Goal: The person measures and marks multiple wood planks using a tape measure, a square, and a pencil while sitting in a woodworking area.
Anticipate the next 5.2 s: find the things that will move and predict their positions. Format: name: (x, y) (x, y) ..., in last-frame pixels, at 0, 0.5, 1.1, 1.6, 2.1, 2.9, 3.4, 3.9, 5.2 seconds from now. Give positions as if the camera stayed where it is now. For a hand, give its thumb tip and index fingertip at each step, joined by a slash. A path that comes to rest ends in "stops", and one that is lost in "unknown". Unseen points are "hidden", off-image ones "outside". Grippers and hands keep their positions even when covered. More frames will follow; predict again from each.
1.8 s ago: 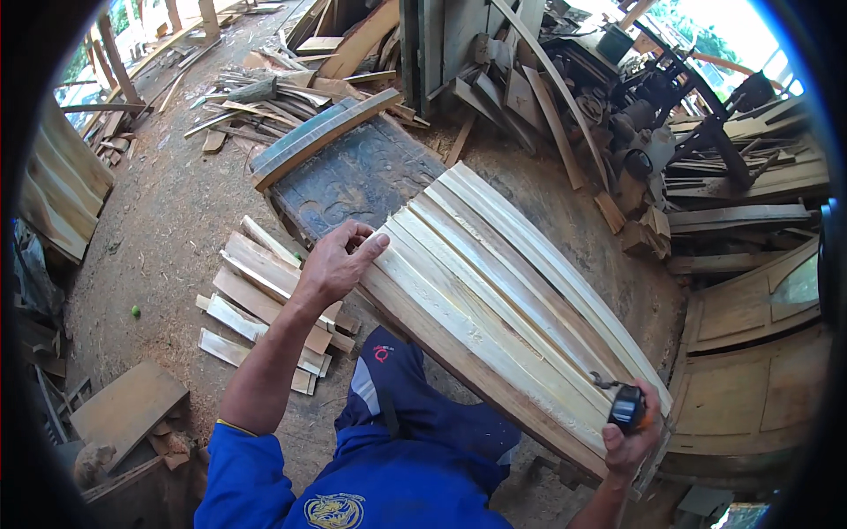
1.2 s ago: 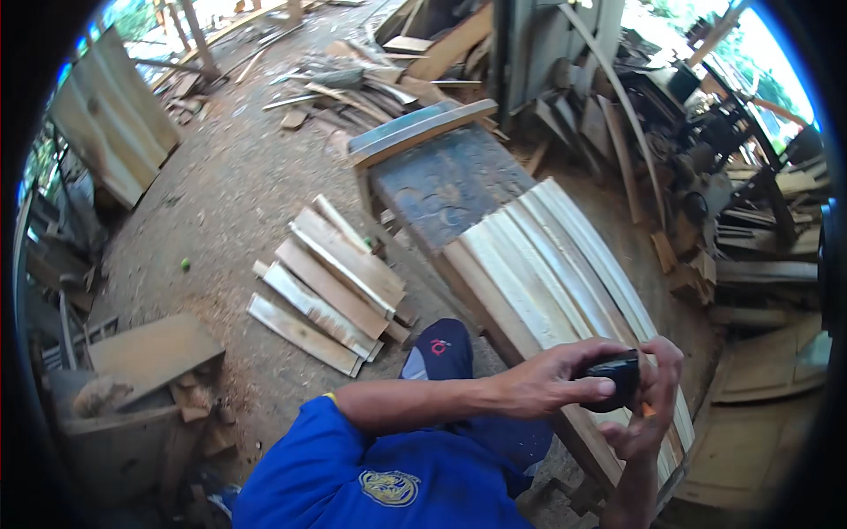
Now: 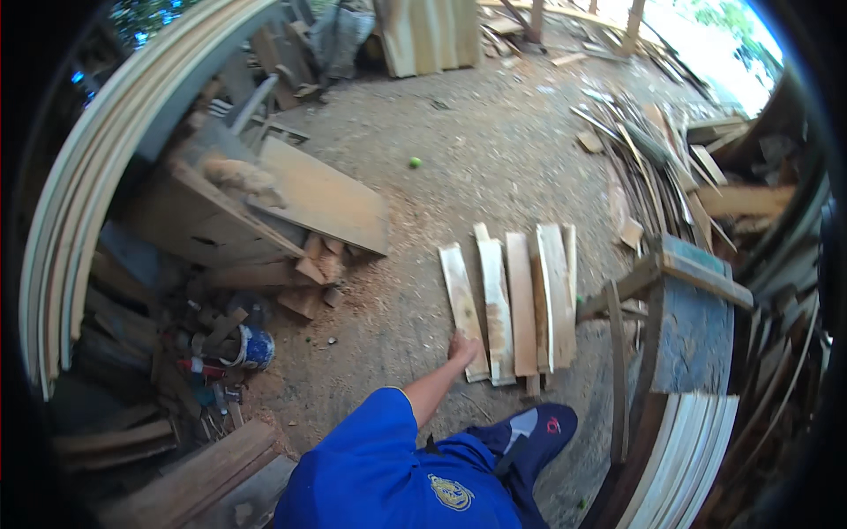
orange carpenter pencil: hidden hidden hidden hidden (759, 493) (724, 436) (728, 422) (731, 427) (725, 410)
short pale plank with brown patch: (496, 308) (496, 308) (494, 305) (477, 301) (719, 361) (688, 423) (684, 419) (676, 424) (694, 413)
left hand: (479, 338)/(464, 329) outside (503, 317)/(482, 305) (486, 303)/(471, 295) (666, 397)/(692, 326) (651, 466)/(690, 394) (646, 444)/(667, 389) (654, 432)/(662, 398) (649, 420)/(657, 390)

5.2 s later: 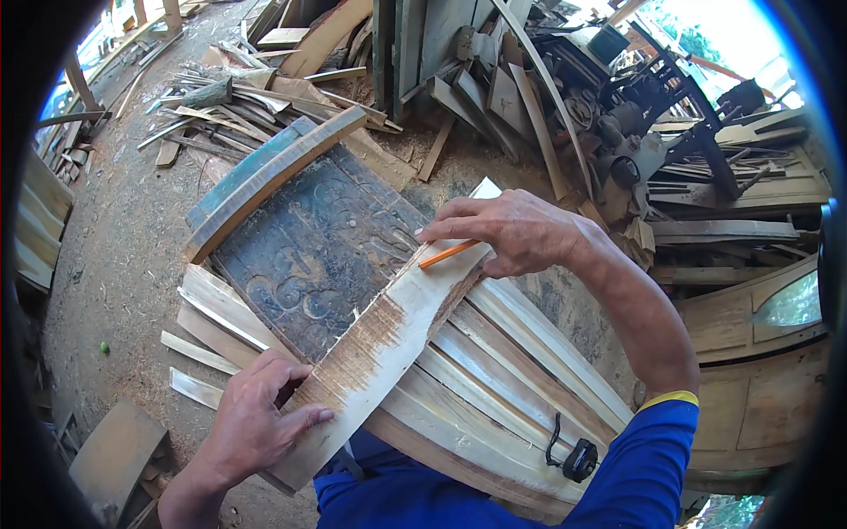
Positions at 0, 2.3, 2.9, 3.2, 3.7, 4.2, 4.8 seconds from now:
orange carpenter pencil: (450, 253) (449, 441) (440, 411) (451, 414) (465, 377) (476, 367) (485, 344)
short pale plank with brown patch: (390, 331) (369, 353) (370, 358) (375, 355) (378, 346) (381, 343) (384, 339)
left hand: (333, 418)/(311, 377) (403, 343)/(410, 295) (407, 345)/(410, 297) stops
right hand: (489, 271)/(423, 238) (426, 456)/(411, 442) (419, 419)/(406, 408) (428, 412)/(420, 404) (447, 380)/(439, 372) (453, 372)/(447, 368) (470, 344)/(462, 341)

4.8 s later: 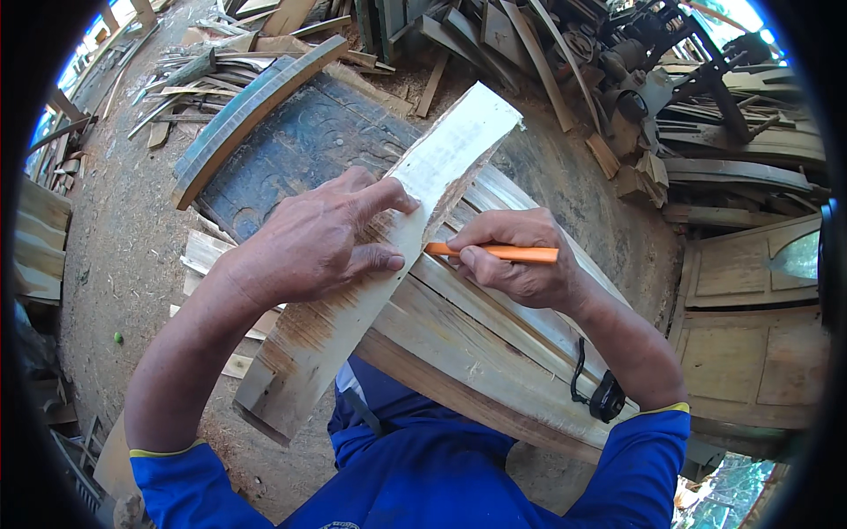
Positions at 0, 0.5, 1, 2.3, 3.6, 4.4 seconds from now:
orange carpenter pencil: (492, 251) (512, 224) (499, 259) (529, 224) (510, 235) (615, 392)
short pale plank with brown patch: (377, 254) (377, 252) (378, 252) (376, 251) (378, 246) (313, 208)
left hand: (401, 265)/(403, 209) (404, 265)/(403, 211) (399, 266)/(399, 211) (401, 266)/(400, 210) (398, 267)/(400, 213) (353, 207)/(350, 142)
right hand: (475, 251)/(466, 250) (487, 230)/(479, 230) (477, 248)/(474, 245) (503, 215)/(508, 213) (494, 230)/(495, 217) (588, 401)/(620, 373)

